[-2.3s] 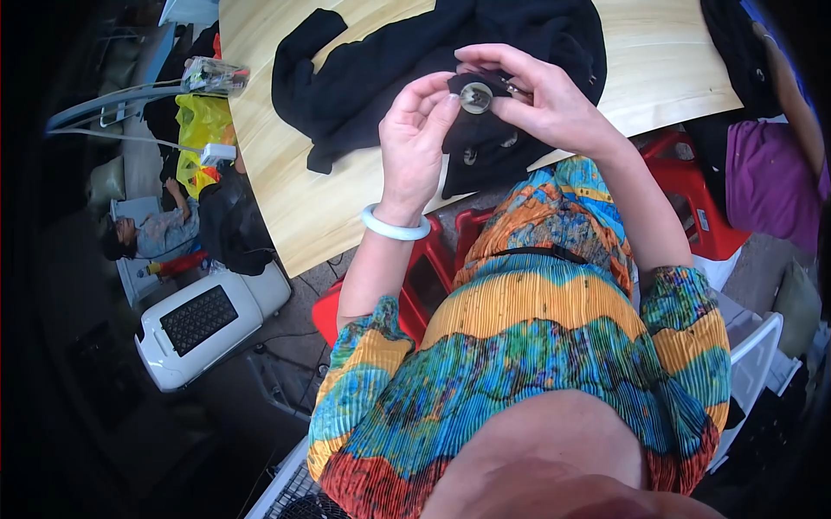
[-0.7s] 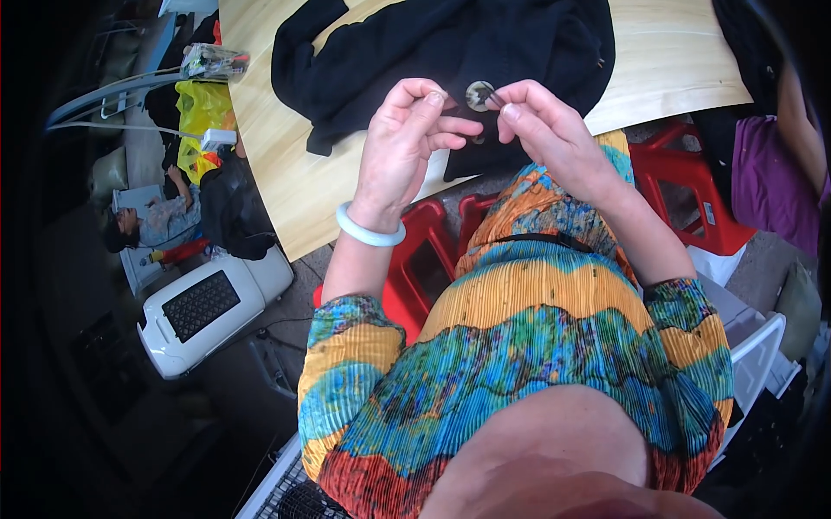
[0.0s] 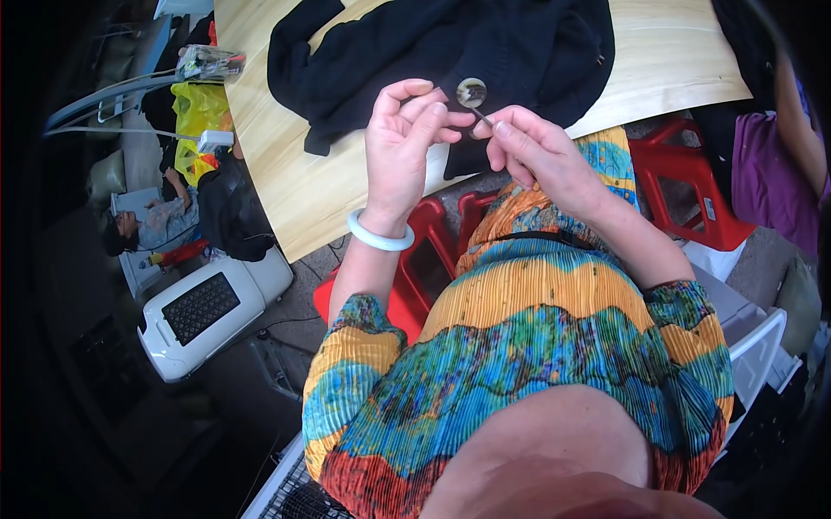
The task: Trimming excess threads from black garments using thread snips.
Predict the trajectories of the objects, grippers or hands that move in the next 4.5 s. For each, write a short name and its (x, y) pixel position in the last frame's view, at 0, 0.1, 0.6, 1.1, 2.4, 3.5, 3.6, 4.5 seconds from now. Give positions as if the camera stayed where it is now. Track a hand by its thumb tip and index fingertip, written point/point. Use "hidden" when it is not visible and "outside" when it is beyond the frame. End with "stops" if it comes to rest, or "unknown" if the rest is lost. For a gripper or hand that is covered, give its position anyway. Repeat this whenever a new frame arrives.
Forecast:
black buttoned cardigan: (445, 54) (446, 55) (447, 53) (447, 53) (451, 55) (461, 55) (458, 58) (460, 42)
metal thread snips: (486, 121) (496, 107) (511, 88) (514, 87) (521, 76) (527, 75) (511, 72) outside
left hand: (434, 100)/(430, 87) (444, 106)/(432, 84) (456, 99)/(452, 78) (433, 90)/(434, 87) (455, 104)/(435, 63) (449, 100)/(430, 55) (452, 85)/(436, 42) (445, 112)/(456, 51)
right hand: (500, 125)/(483, 136) (504, 117)/(493, 114) (491, 98)/(489, 80) (490, 95)/(487, 82) (515, 98)/(518, 74) (504, 91)/(514, 45) (491, 93)/(494, 31) outside

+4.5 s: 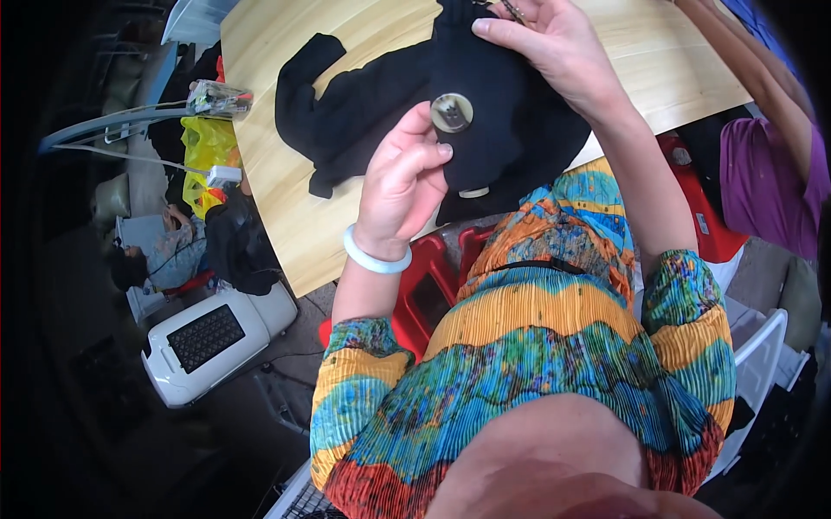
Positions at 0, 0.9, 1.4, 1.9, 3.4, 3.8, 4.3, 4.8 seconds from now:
metal thread snips: (512, 10) (494, 125) (485, 151) (551, 105) (491, 155) (525, 115) (506, 92) (498, 153)
left hand: (443, 154)/(451, 99) (431, 115)/(447, 109) (442, 137)/(439, 147) (434, 146)/(447, 134) (428, 150)/(441, 123) (407, 140)/(432, 99) (389, 98)/(410, 82) (403, 129)/(428, 99)
right hand: (482, 24)/outside (479, 147)/(485, 93) (489, 151)/(479, 114) (528, 118)/(539, 79) (489, 162)/(491, 144) (500, 129)/(500, 77) (483, 104)/(492, 67) (491, 172)/(497, 134)

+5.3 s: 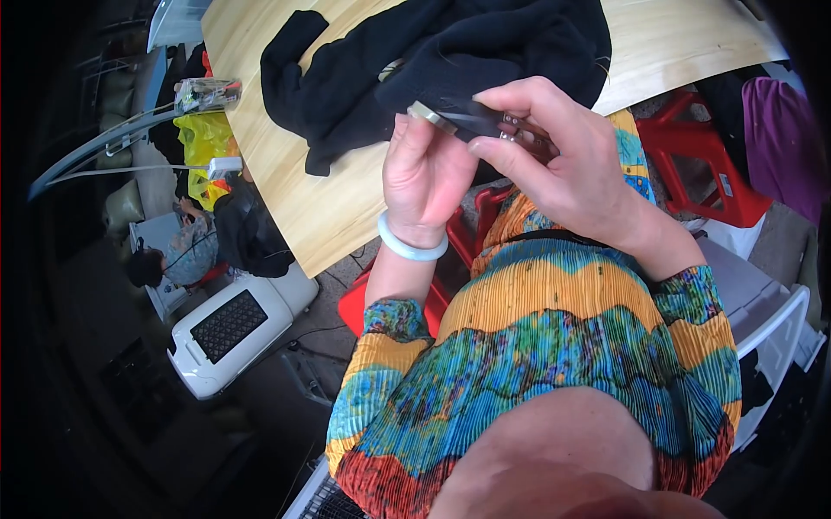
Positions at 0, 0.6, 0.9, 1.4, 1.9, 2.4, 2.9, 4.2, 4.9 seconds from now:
black buttoned cardigan: (439, 67) (440, 66) (439, 66) (440, 67) (432, 71) (436, 71) (438, 74) (435, 84) (435, 90)
metal thread snips: (491, 123) (485, 121) (483, 124) (481, 127) (488, 60) (553, 22) (503, 30) (489, 62) (487, 69)
left hand: (415, 119)/(430, 94) (413, 119)/(427, 94) (407, 120)/(415, 79) (407, 124)/(407, 73) (395, 119)/(420, 67) (352, 65)/(382, 40) (383, 93)/(424, 89) (473, 155)/(469, 158) (469, 154)/(483, 154)
right hand: (490, 145)/(494, 106) (486, 138)/(490, 105) (489, 136)/(489, 102) (486, 138)/(487, 112) (467, 85)/(462, 34) (520, 41)/(510, 6) (481, 51)/(478, 27) (470, 78)/(468, 56) (470, 91)/(470, 60)

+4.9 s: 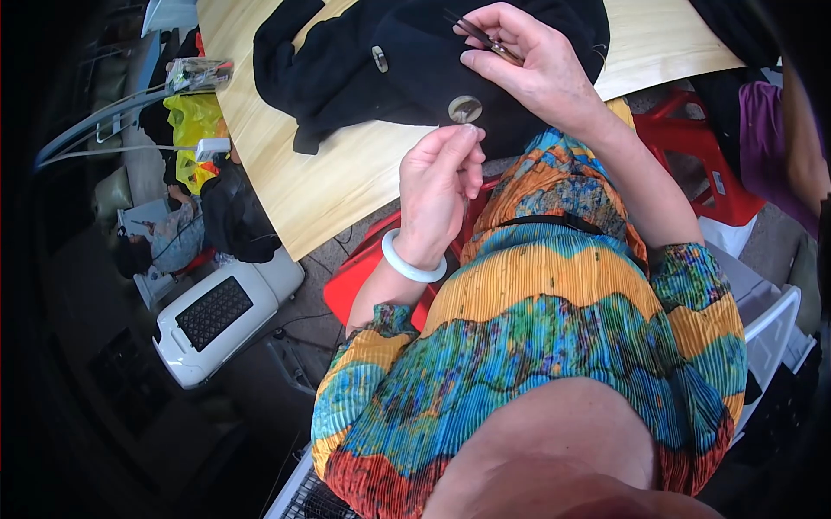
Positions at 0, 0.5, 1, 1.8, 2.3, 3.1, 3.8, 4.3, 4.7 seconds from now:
black buttoned cardigan: (432, 62) (431, 61) (431, 60) (436, 56) (439, 54) (450, 51) stops
metal thread snips: (488, 40) (500, 124) (491, 116) (509, 111) (524, 80) (518, 117) (512, 113) (503, 111) (539, 34)
left hand: (464, 130)/(478, 132) (448, 129)/(451, 124) (466, 137)/(472, 134) (441, 89)/(449, 90) (450, 107)/(464, 108) (448, 114)/(467, 94) (445, 113)/(468, 101) (450, 114)/(469, 93) (439, 105)/(454, 78)
right hand: (470, 61)/(471, 31) (505, 139)/(504, 104) (496, 124)/(492, 95) (480, 134)/(492, 84) (511, 82)/(511, 58) (508, 131)/(509, 110) (504, 128)/(506, 102) (498, 127)/(503, 99) (526, 71)/(532, 35)

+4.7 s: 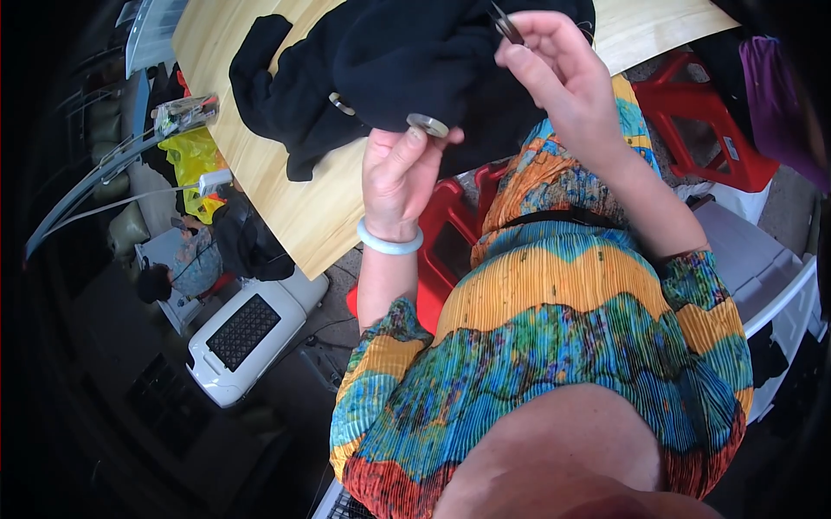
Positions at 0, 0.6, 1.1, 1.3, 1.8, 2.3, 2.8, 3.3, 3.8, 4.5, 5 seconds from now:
black buttoned cardigan: (413, 70) (398, 71) (396, 66) (386, 58) (376, 31) (397, 4) (404, 38) (405, 47) (409, 54) (407, 49) (404, 48)
metal thread snips: (508, 27) outside outside outside outside outside outside (488, 33) outside (493, 99) (476, 95)
left hand: (412, 128)/(424, 94) (204, 69)/(213, 54) (331, 9)/outside (352, 29)/(359, 0) (338, 29)/(400, 17) (336, 14)/outside (378, 73)/(398, 58) (406, 69)/(440, 66) (384, 104)/(421, 92) (387, 111)/(409, 80) (386, 107)/(407, 76)
right hand: (500, 73)/(500, 30) (414, 25)/outside outside outside outside unknown

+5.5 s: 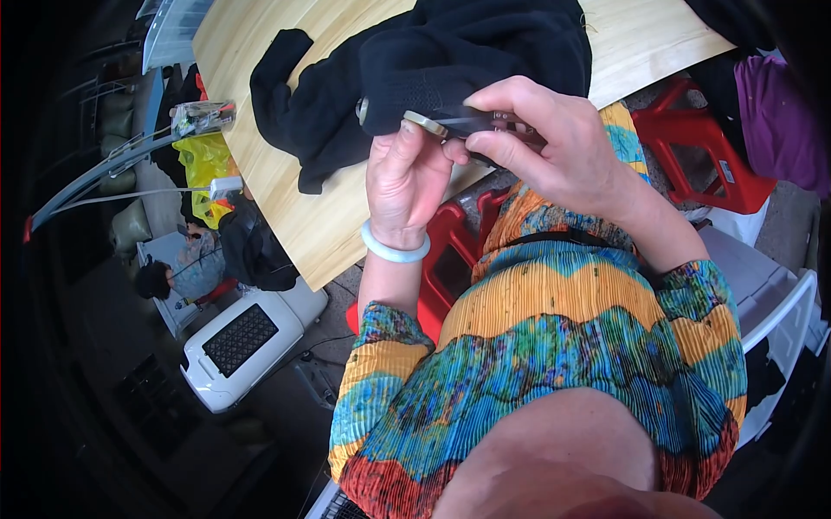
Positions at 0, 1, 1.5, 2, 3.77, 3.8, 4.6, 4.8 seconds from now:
metal thread snips: (483, 123) (505, 40) (497, 82) outside (517, 83) (520, 79) (533, 52) (537, 65)
left hand: (396, 123)/(421, 99) (388, 126)/(409, 101) (365, 86)/(406, 66) (376, 115)/(412, 91) (420, 84)/(433, 88) (418, 84)/(432, 88) (417, 79)/(426, 86) (414, 80)/(423, 90)
right hand: (481, 142)/(488, 110) (506, 71)/(491, 34) (462, 102)/(452, 57) (388, 9)/outside (509, 101)/(505, 75) (512, 96)/(508, 70) (509, 68)/(519, 64) (498, 76)/(507, 64)

